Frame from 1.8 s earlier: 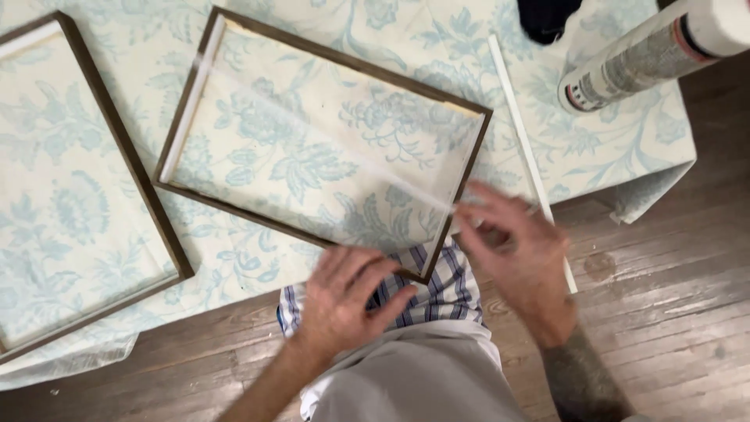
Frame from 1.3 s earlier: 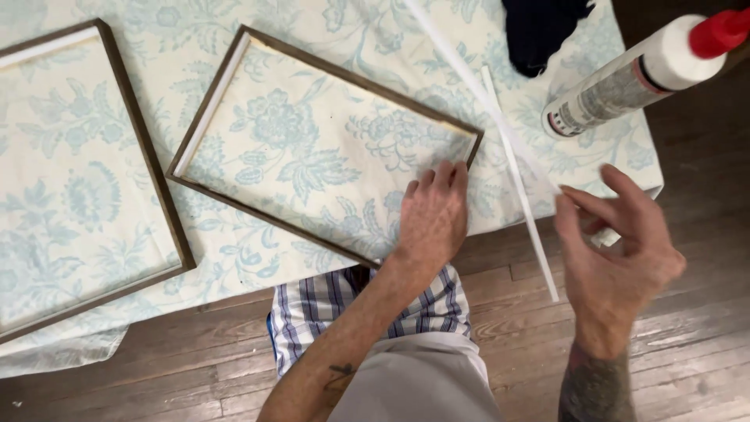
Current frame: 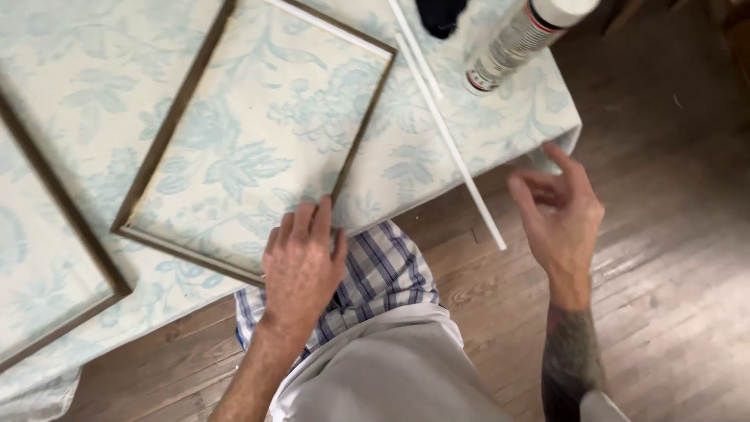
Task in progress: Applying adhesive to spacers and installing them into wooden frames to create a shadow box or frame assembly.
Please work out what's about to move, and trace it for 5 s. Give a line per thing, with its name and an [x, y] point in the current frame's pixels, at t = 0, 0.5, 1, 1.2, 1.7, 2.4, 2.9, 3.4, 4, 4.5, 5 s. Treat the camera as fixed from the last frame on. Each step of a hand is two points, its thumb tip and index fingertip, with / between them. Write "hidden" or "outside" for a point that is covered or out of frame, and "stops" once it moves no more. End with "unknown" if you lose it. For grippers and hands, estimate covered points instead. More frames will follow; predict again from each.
small dark wooden frame: [255, 141] [260, 142] [249, 158] [272, 165] [263, 149] [233, 138] [242, 137] [247, 142] [264, 145] stops
white spacer strip: [451, 143] [440, 141] [468, 165] [502, 133] [413, 175] [356, 223] [344, 226] [270, 247] [278, 242] stops
left hand: [338, 231]/[327, 202] [307, 235]/[308, 212] [299, 250]/[295, 227] [297, 266]/[301, 238] [248, 266]/[240, 240] [264, 231]/[241, 209] [251, 233]/[249, 214] [334, 213]/[351, 191] [332, 209]/[349, 193] stops
right hand: [510, 181]/[547, 144] [501, 228]/[490, 218] [510, 266]/[507, 237] [572, 265]/[574, 231] [498, 182]/[479, 159] [472, 178]/[448, 157] [443, 176]/[422, 161] [389, 188]/[365, 169] [394, 191]/[368, 176] stops

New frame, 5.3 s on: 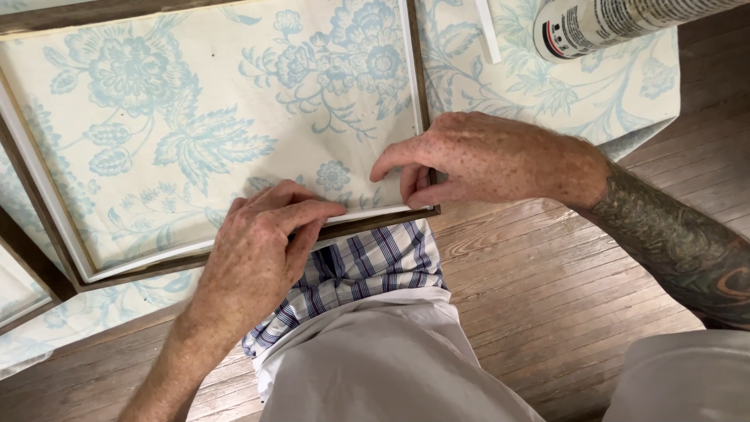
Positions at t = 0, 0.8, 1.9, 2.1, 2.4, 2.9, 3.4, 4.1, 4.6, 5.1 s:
small dark wooden frame: [226, 134] [207, 130] [244, 125] [244, 121] [230, 125] [243, 121] [249, 118] [252, 124] [246, 122] [234, 124]
white spacer strip: [255, 239] [242, 237] [269, 245] [271, 242] [251, 243] [267, 240] [274, 240] [272, 238] [267, 238] [242, 239]
left hand: [322, 224]/[342, 208] [329, 236]/[330, 216] [154, 284]/[129, 253] [130, 277]/[93, 254] [116, 280]/[65, 261] [91, 276]/[39, 265] [111, 271]/[34, 250] [195, 261]/[201, 241] [187, 263]/[194, 246] [183, 258]/[191, 243]
right hand: [411, 211]/[375, 182] [416, 238]/[366, 168] [423, 231]/[379, 179] [436, 224]/[401, 180] [413, 231]/[385, 189] [449, 234]/[424, 189] [455, 228]/[428, 182] [414, 215]/[396, 173] [397, 228]/[373, 179] [287, 253]/[233, 204]

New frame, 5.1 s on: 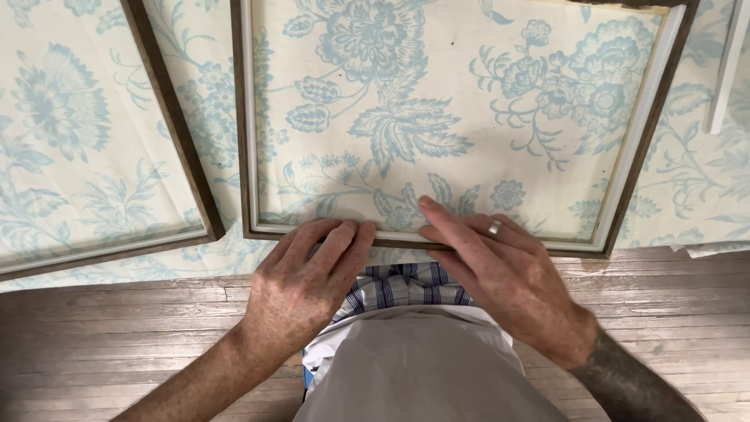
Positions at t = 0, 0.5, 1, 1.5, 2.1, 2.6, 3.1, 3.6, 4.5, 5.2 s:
small dark wooden frame: [451, 123] [444, 118] [423, 109] [410, 116] [469, 122] [461, 120] [457, 121] [430, 118] [430, 137] [430, 137]
white spacer strip: [416, 237] [427, 238] [428, 238] [435, 240] [440, 244] [430, 241] [420, 243] [417, 244] [433, 261] [433, 261]
black cloth: hidden hidden hidden hidden hidden hidden hidden outside outside [655, 224]
left hand: [354, 237]/[368, 225] [354, 239]/[357, 235] [360, 233]/[372, 228] [369, 239]/[373, 227] [281, 232]/[266, 201] [269, 230]/[264, 230] [263, 234]/[277, 230] [345, 243]/[366, 237] [275, 59]/[223, 57] unknown
right hand: [436, 258]/[432, 203] [381, 246]/[364, 192] [508, 252]/[539, 202] [582, 260]/[607, 222] [570, 264]/[592, 206] [565, 267]/[582, 201] [560, 251]/[586, 204] [549, 257]/[584, 202] outside outside

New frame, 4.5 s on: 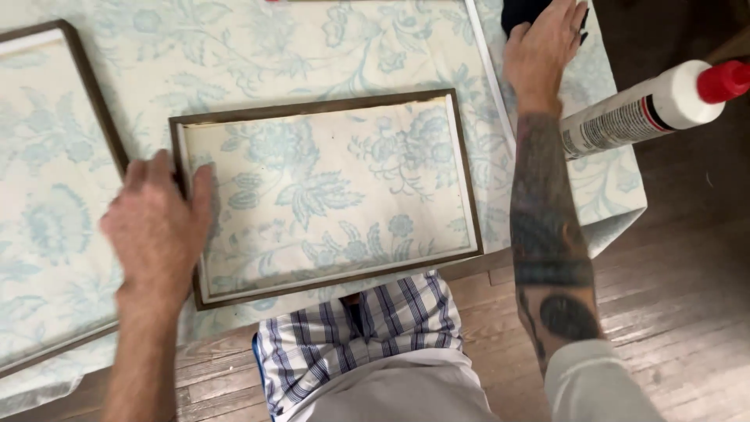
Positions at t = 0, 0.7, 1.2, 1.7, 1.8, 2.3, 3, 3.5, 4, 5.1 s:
small dark wooden frame: [328, 193] [328, 193] [328, 193] [328, 193] [326, 186] [315, 175] [373, 202] [354, 196] [368, 205] [405, 169]
black cloth: [525, 14] [414, 188] [493, 279] [528, 288] [530, 291] [525, 272] [457, 144] [445, 127] [442, 150] [319, 250]
left hand: [209, 161]/[173, 166] [433, 187]/[419, 104] [513, 291]/[496, 251] [221, 186]/[182, 146] [199, 153]/[162, 123] [113, 116]/[97, 94] [274, 323]/[208, 310] [297, 308]/[288, 288] [283, 306]/[279, 272] [283, 322]/[273, 273]
right hand: [528, 26]/outside [433, 148]/[532, 23] [533, 260]/[565, 172] [555, 251]/[591, 197] [564, 254]/[593, 197] [542, 252]/[599, 206] [447, 132]/[455, 123] [438, 120]/[442, 111] [417, 140]/[431, 107] [328, 274]/[311, 263]

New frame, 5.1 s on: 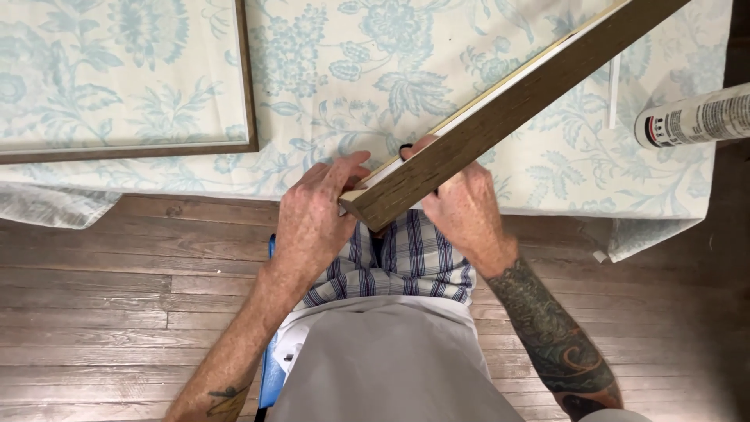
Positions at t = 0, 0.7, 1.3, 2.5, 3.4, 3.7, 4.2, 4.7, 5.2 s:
small dark wooden frame: [516, 100] [507, 95] [473, 101] [467, 110] [490, 101] [482, 100] [491, 97] [493, 93] [468, 101]
black cloth: [408, 150] [380, 216] [389, 182] [484, 124] [440, 187] [515, 118] [483, 137] [383, 214] [365, 211]
left hand: [351, 209]/[366, 151] [345, 217]/[351, 154] [352, 203]/[352, 150] [353, 197]/[356, 164] [341, 216]/[346, 166] [345, 192]/[352, 176] [341, 208]/[346, 167] [334, 222]/[344, 159] [342, 208]/[346, 157]
right hand: [417, 172]/[409, 154] [364, 206]/[374, 185] [385, 188]/[397, 164] [478, 122]/[483, 110] [450, 154]/[461, 140] [533, 88]/[548, 75] [471, 136]/[483, 121] [375, 209]/[372, 172] [361, 212]/[361, 164]

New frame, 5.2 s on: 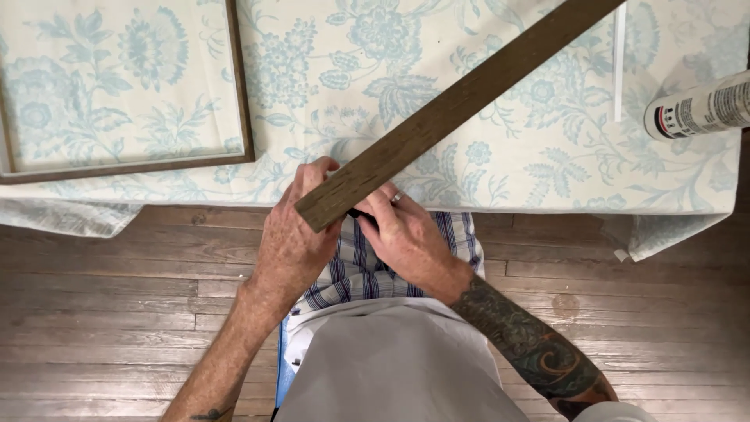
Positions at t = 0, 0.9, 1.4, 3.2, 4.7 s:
small dark wooden frame: [457, 103] [438, 106] [377, 8] outside [422, 93]
white spacer strip: [620, 61] [620, 61] [620, 61] hidden outside
black cloth: [359, 216] [506, 121] [609, 147] hidden [716, 18]
left hand: [337, 213]/[337, 164] [348, 215]/[342, 193] [289, 181]/[261, 120] [334, 81]/[322, 58] outside
right hand: [357, 216]/[352, 170] [526, 86]/[548, 42] [623, 125]/[673, 80] unknown

